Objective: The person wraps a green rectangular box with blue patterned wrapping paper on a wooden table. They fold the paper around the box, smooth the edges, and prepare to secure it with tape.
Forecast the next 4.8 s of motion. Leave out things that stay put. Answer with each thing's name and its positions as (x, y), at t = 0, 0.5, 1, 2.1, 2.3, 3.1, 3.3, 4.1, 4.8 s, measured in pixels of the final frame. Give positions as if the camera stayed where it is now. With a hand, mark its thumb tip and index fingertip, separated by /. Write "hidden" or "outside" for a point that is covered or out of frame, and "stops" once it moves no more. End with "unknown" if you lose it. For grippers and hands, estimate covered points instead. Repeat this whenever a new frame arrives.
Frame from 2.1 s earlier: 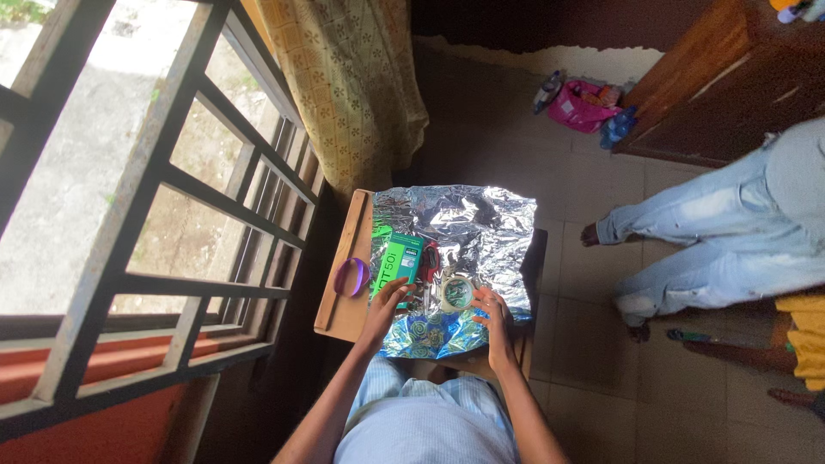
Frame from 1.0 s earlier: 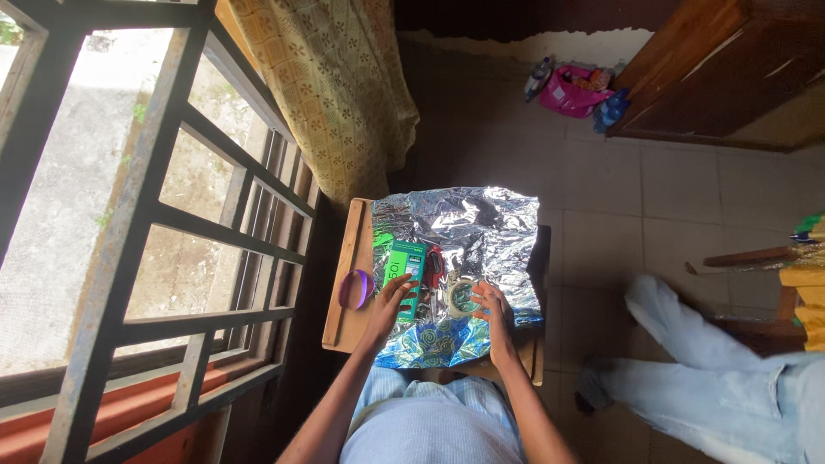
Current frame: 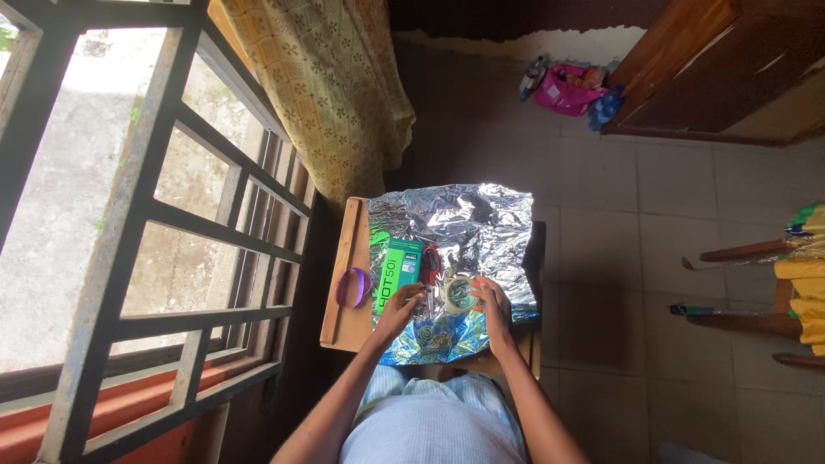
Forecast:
green phone box: (398, 275) (399, 268) (408, 271) (336, 280) (316, 280) (313, 280) (335, 282) (377, 269) (371, 271)
left hand: (421, 296)/(421, 285) (421, 298)/(373, 262) (414, 314)/(378, 266) (336, 282)/(348, 281) (319, 279)/(333, 280) (322, 284)/(335, 286) (342, 284)/(349, 284) (374, 270)/(363, 261) (349, 269)/(336, 250)
right hand: (486, 283)/(478, 278) (459, 293)/(453, 286) (440, 292)/(442, 283) (387, 311)/(389, 308) (383, 334)/(398, 300) (455, 292)/(457, 289) (496, 300)/(499, 296) (510, 327)/(512, 323) (445, 336)/(443, 331)

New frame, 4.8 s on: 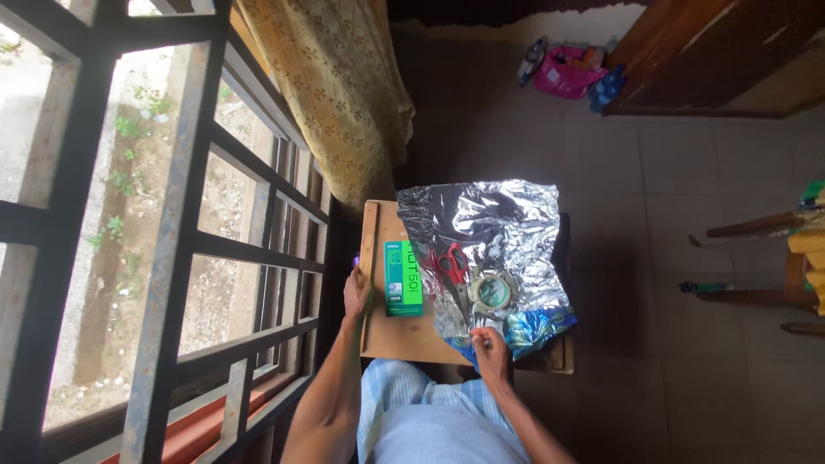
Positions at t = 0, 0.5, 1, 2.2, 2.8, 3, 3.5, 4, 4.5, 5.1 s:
blue patterned foil wrapping paper: (487, 267) (488, 269) (489, 270) (513, 262) (526, 267) (505, 280) stops
purple ribbon: (356, 262) hidden hidden hidden hidden hidden hidden hidden hidden (341, 205)
left hand: (371, 273)/(356, 254) (370, 288)/(364, 279) (372, 294)/(354, 276) (396, 303)/(377, 276) (408, 301)/(390, 272) (406, 300)/(389, 271) (360, 289)/(359, 286) (358, 279)/(358, 277) (355, 273)/(355, 272) (353, 261)/(357, 255)
right hand: (474, 335)/(472, 330) (468, 339)/(465, 336) (437, 353)/(436, 345) (450, 341)/(453, 328) (455, 343)/(461, 327) (468, 317)/(474, 308) (428, 307)/(447, 283) (401, 298)/(416, 279) (397, 296)/(412, 277) (402, 297)/(420, 277)

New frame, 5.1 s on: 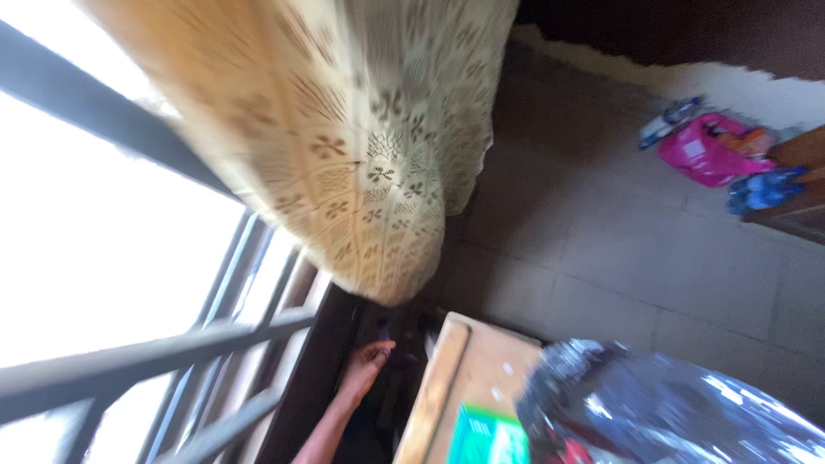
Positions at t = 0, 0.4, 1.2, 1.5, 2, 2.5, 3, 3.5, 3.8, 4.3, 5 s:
green phone box: (487, 438) (487, 438) (487, 438) (487, 438) (487, 438) (487, 438) (455, 448) outside outside outside outside
blue patterned foil wrapping paper: (657, 415) (657, 415) (657, 415) (657, 415) (657, 415) (657, 415) (657, 415) (579, 440) (584, 457) outside outside
purple ribbon: (384, 343) (466, 431) outside outside stops
wooden tabletop: (528, 412) (528, 412) (528, 412) (528, 412) (564, 429) (540, 449) outside stops
left hand: (391, 351)/(398, 343) (456, 406)/(461, 387) outside outside/(476, 427) outside outside outside/(410, 446) outside outside outside outside
right hand: (461, 441)/(493, 411) outside/(529, 447) outside outside outside outside outside outside outside outside outside

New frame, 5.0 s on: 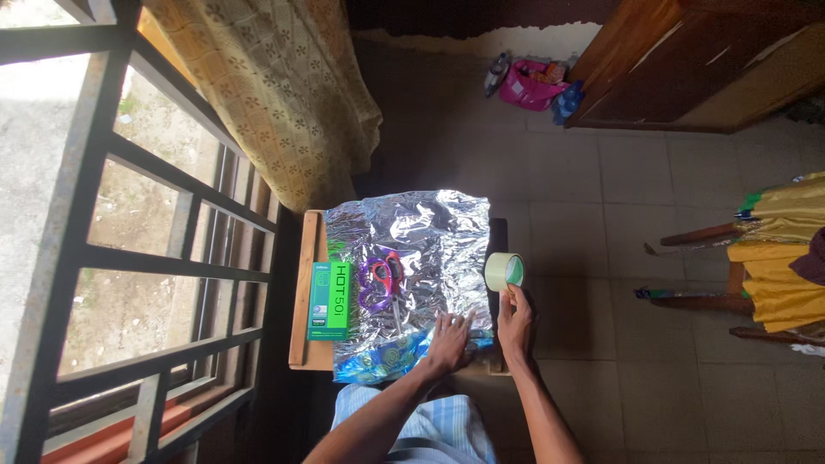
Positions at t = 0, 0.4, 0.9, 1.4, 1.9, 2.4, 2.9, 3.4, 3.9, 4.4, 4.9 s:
blue patterned foil wrapping paper: (410, 284) (401, 266) (377, 283) (389, 289) (411, 288) (406, 281) (409, 290) (402, 295) (406, 288) (402, 297) (399, 298)
purple ribbon: (378, 284) (378, 284) (378, 284) (378, 284) (378, 284) (378, 284) (387, 275) (439, 299) (502, 315) (466, 294) hidden
red-handled scissors: (389, 280) (389, 280) (389, 280) (389, 280) (389, 280) (395, 272) (391, 277) (446, 270) (512, 299) (482, 284) hidden
roll of clear tape: (504, 271) (518, 274) (489, 246) (483, 244) stops
left hand: (472, 356)/(469, 314) (405, 309)/(405, 304) (357, 320)/(357, 317) (453, 344)/(439, 313) (470, 384)/(470, 345) (387, 372)/(384, 346) (360, 336)/(359, 321) (443, 359)/(436, 313) (432, 356)/(421, 318) (435, 383)/(433, 358) (444, 386)/(454, 370)
right hand: (503, 293)/(508, 285) (511, 294)/(516, 286) (488, 259)/(485, 253) (492, 249)/(492, 238) (402, 298)/(404, 299) (392, 284)/(414, 283) (392, 290)/(401, 286) (460, 302)/(458, 285) (512, 312)/(515, 298) (480, 288)/(465, 300) (434, 299)/(469, 252)

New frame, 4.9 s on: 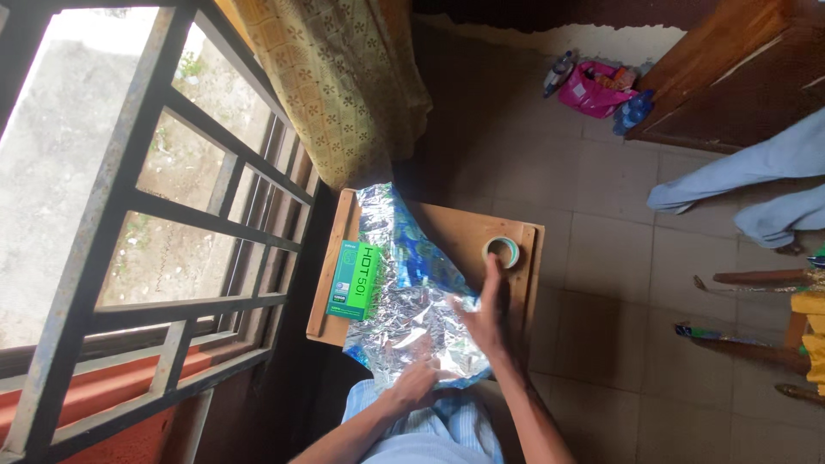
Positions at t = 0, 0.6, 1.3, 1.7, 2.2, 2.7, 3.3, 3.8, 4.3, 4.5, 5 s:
green phone box: (356, 280) (356, 280) (356, 280) (362, 270) (392, 289) (381, 284) (381, 283) (388, 280) (391, 267) (396, 262) hidden
blue patterned foil wrapping paper: (412, 296) (439, 291) (442, 288) (442, 288) (449, 283) (450, 283) (440, 276) (416, 266) stops
left hand: (443, 392)/(456, 378) (427, 416)/(439, 385) (400, 349)/(388, 316) (380, 295)/(335, 262) (360, 305)/(344, 286) (354, 297)/(360, 296) (362, 294)/(368, 293) (355, 288)/(365, 285) (373, 299)/(370, 280) (375, 303)/(369, 282) (380, 326)/(377, 315)
right hand: (448, 302)/(490, 262) (517, 201)/(527, 215) (417, 301)/(418, 280) (382, 290)/(392, 285) (396, 281)/(406, 282) (386, 279)/(400, 280) (372, 284)/(401, 268) (384, 278)/(394, 275) (370, 276)/(392, 274) (380, 268)/(397, 270) (396, 264)/(401, 266)

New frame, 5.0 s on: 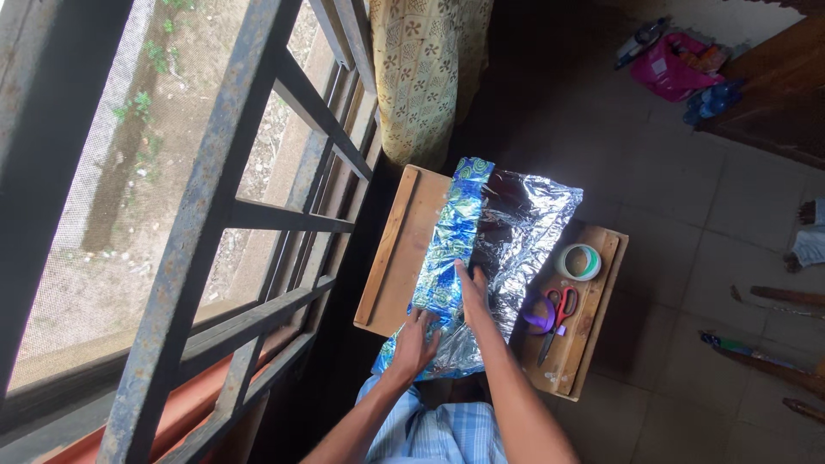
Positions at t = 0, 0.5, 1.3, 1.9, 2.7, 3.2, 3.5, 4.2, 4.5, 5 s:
left hand: (439, 331)/(436, 319) (448, 300)/(441, 262) (449, 300)/(459, 272) (451, 298)/(460, 270) (452, 294)/(460, 265) (449, 301)/(442, 261) (447, 314)/(436, 273) (384, 366)/(385, 357) (388, 371)/(389, 369) (452, 392)/(436, 367)
right hand: (457, 262)/(458, 262) (455, 261)/(464, 269) (490, 203)/(485, 208) (495, 141)/(495, 146) (467, 122)/(474, 130) (453, 279)/(450, 260) (443, 307)/(447, 284) stops

